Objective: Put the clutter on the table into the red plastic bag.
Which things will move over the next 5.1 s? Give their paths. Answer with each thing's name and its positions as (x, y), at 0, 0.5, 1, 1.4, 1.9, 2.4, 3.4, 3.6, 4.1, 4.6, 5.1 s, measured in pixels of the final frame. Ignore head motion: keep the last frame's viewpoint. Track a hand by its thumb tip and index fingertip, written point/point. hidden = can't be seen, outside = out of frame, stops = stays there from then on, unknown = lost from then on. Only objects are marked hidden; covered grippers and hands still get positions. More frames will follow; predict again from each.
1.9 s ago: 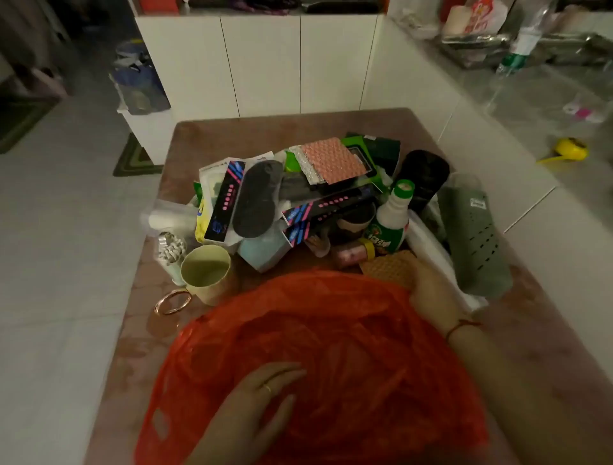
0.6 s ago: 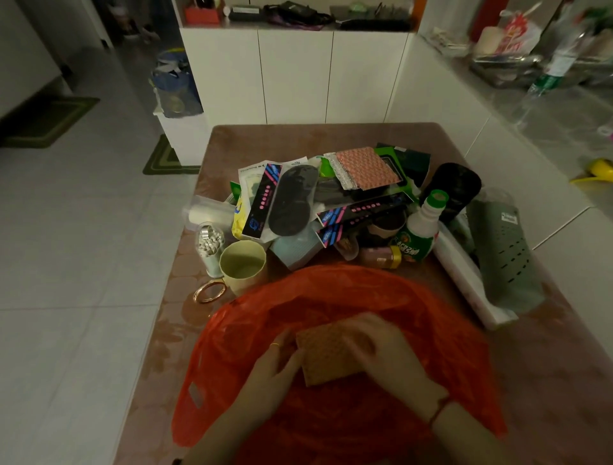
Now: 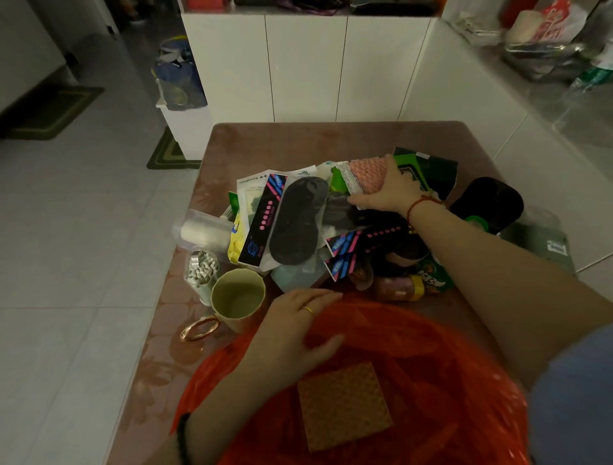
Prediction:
red plastic bag: (359, 388) (367, 401) (362, 417) (350, 411) (371, 398) (371, 398) (371, 398) (371, 398) (371, 398) (371, 398) (355, 446)
stack of pink and striped sponges: (368, 175) (376, 183) (330, 435) (336, 407) stops
pair of packaged black eye masks: (359, 230) (359, 230) (359, 230) (359, 230) (366, 217) (388, 205) (213, 261) (217, 266) (273, 376) (295, 424) outside
packaged black eye mask with white pouch: (285, 221) (285, 221) (285, 221) (285, 221) (285, 221) (285, 221) (296, 214) (305, 209) (377, 298) (411, 389) (325, 428)
left hand: (347, 336)/(348, 292) (328, 352)/(320, 293) (280, 345)/(293, 322) (293, 355)/(297, 315) (299, 290)/(306, 270) (283, 241)/(341, 264) (200, 262)/(209, 248) (203, 272)/(214, 250) (256, 270)/(290, 273) (288, 363)/(278, 328) (236, 367)/(248, 369)
right hand: (345, 200)/(387, 154) (360, 223)/(396, 142) outside/(318, 414) (357, 299)/(353, 275) (379, 234)/(357, 211) (416, 164)/(404, 150) (297, 224)/(322, 217) (313, 213)/(329, 207) (396, 304)/(393, 270) (418, 373)/(427, 341) (333, 405)/(345, 373)

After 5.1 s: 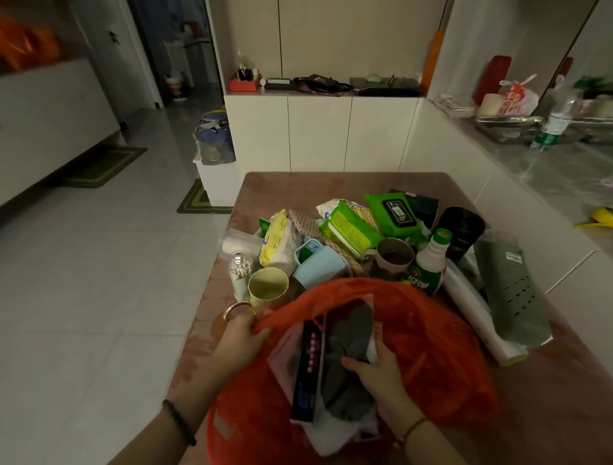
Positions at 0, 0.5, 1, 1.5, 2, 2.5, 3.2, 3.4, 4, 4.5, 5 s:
red plastic bag: (354, 369) (334, 355) (334, 355) (334, 355) (334, 355) (334, 355) (365, 355) (359, 377) (378, 362) stops
pair of packaged black eye masks: (330, 382) (345, 419) stops
packaged black eye mask with white pouch: (333, 364) (303, 381) stops
pale yellow mug with copper ring handle: (268, 289) (268, 289) (269, 283) (309, 251) (386, 407) (401, 423) (389, 396) stops
light blue plastic mug: (319, 266) (319, 266) (312, 266) (332, 225) (419, 346) (404, 347) (401, 332) stops
clear cotton swab jar: (241, 274) (241, 274) (241, 274) (241, 274) (241, 274) (241, 274) (241, 274) (241, 274) (243, 273) (242, 275) (256, 257)
left hand: (269, 326)/(279, 320) (269, 291)/(274, 299) (271, 297)/(270, 296) (302, 277)/(308, 267) (378, 416)/(386, 404) (414, 438)/(416, 354) (360, 372)/(364, 315) (291, 354)/(291, 289) (245, 288)/(230, 273) (256, 280)/(238, 282) (265, 270)/(252, 261)
right hand: (340, 361)/(349, 340) (337, 292)/(337, 286) (307, 283)/(331, 243) (339, 234)/(346, 211) (439, 331)/(433, 319) (424, 324)/(416, 304) (485, 305)/(478, 292) (469, 387)/(480, 351) (437, 247)/(439, 212) (245, 260)/(252, 264) (243, 243)/(257, 244)

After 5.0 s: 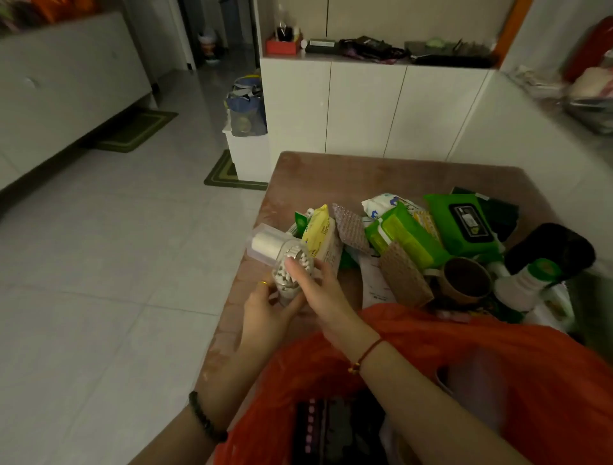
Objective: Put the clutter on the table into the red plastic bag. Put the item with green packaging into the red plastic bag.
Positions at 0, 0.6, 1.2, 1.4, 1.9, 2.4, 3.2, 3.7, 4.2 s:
red plastic bag: (421, 388) (412, 395) (388, 383) stops
clear cotton swab jar: (292, 268) (365, 394) (308, 386) stops
green wet wipes pack: (407, 237) (407, 237) (407, 237) (408, 233) (400, 230) (377, 212) (391, 226) (366, 324) (342, 421)
green wet wipes pack: (465, 227) (465, 227) (465, 227) (465, 227) (465, 227) (465, 227) (505, 151) (479, 255) (458, 342)
left hand: (304, 292)/(289, 276) (315, 358)/(304, 373) (337, 285)/(331, 309) (366, 247)/(364, 259) (398, 218)/(391, 221) (393, 196)/(400, 199) (409, 199)/(413, 198) unknown
right hand: (281, 260)/(295, 256) (362, 416)/(370, 406) (416, 292)/(406, 283) (426, 245)/(440, 222) (399, 249)/(416, 229) (415, 197)/(409, 202) (494, 157)/(526, 139) unknown

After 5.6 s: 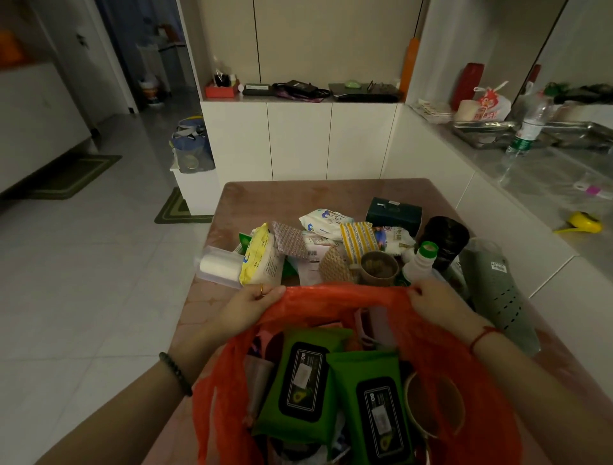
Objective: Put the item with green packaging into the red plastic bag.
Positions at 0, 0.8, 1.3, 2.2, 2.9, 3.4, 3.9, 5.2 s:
red plastic bag: (354, 379) (322, 357) (323, 354) (355, 368) (322, 272) stops
beige woven sponge: (336, 266) (304, 222) (304, 229) (269, 357) hidden hidden hidden hidden
lilac woven sponge: (289, 240) (289, 240) (292, 219) hidden hidden hidden hidden hidden
yellow and silver striped sponge: (359, 241) (359, 241) (359, 241) (359, 241) (355, 245) (330, 206) (249, 223) hidden
flat white printed pouch: (312, 261) (312, 261) (312, 261) (312, 261) (312, 261) (312, 261) (321, 274) (254, 227)
left hand: (285, 287)/(288, 308) (267, 276)/(274, 289) (268, 276)/(271, 289) (272, 285)/(277, 304) (319, 226)/(319, 230) (322, 211)/(314, 210) (256, 224)/(253, 220) (260, 234)/(250, 229)
right hand: (407, 285)/(408, 297) (306, 215)/(307, 214) (300, 213)/(313, 209) (271, 347)/(248, 343) (337, 246)/(368, 216) (332, 195)/(332, 178) (314, 268)/(316, 237) (308, 234)/(308, 239)

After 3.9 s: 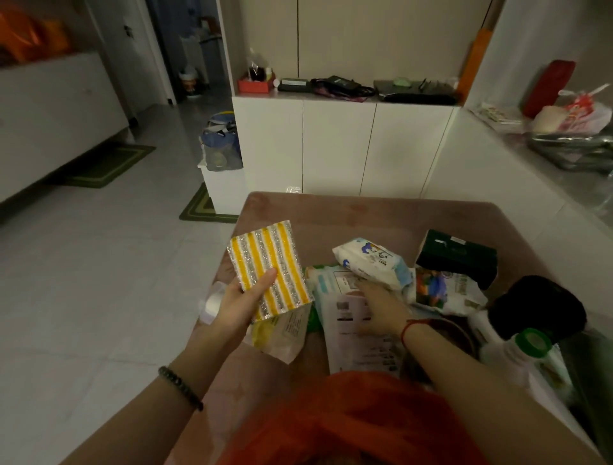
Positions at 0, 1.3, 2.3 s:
flat white printed pouch: (356, 331) (275, 272) (256, 271)
blue disposable gloves pack: (330, 282) (353, 304) (404, 208)
left hand: (278, 273)/(274, 266) (283, 287)/(270, 275) (268, 286)/(255, 271)
right hand: (350, 328)/(354, 281) (347, 288)/(346, 290) (437, 201)/(423, 202)

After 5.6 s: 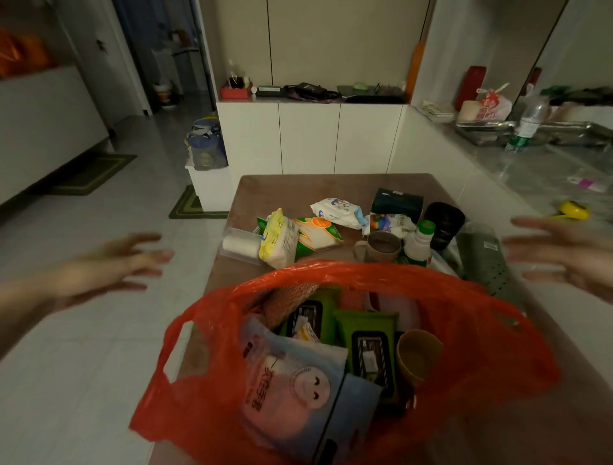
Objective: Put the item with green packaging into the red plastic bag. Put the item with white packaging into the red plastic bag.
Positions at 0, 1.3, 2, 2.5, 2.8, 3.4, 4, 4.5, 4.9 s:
red plastic bag: (350, 360) (350, 360) (354, 365) (346, 341) (334, 329) stops
yellow and white wipes pack: (278, 239) (286, 208) (325, 224) (334, 314) (346, 294) hidden hidden hidden hidden
green disposable gloves pack: (311, 235) (311, 235) (311, 235) (311, 235) (311, 235) (293, 240) (291, 215) (286, 240) (305, 192)
white lint roller in clear cover: (241, 245) (241, 245) (241, 245) (241, 245) (241, 245) (239, 244) (244, 242) (257, 231) (272, 219)
left hand: (174, 253)/(177, 235) (300, 200)/(291, 202) (297, 282)/(281, 258) (301, 249)/(304, 252) (296, 222)/(298, 239) (266, 229)/(251, 225) (259, 231)/(240, 241) (272, 252)/(262, 244) (285, 197)/(282, 185)
right hand: (567, 282)/(501, 232) (280, 212)/(292, 192) (323, 265)/(324, 214) (353, 368)/(350, 295) (324, 228)/(310, 223) (298, 240)/(292, 211) (293, 219)/(295, 211) (284, 233)/(288, 237) (301, 191)/(300, 189)

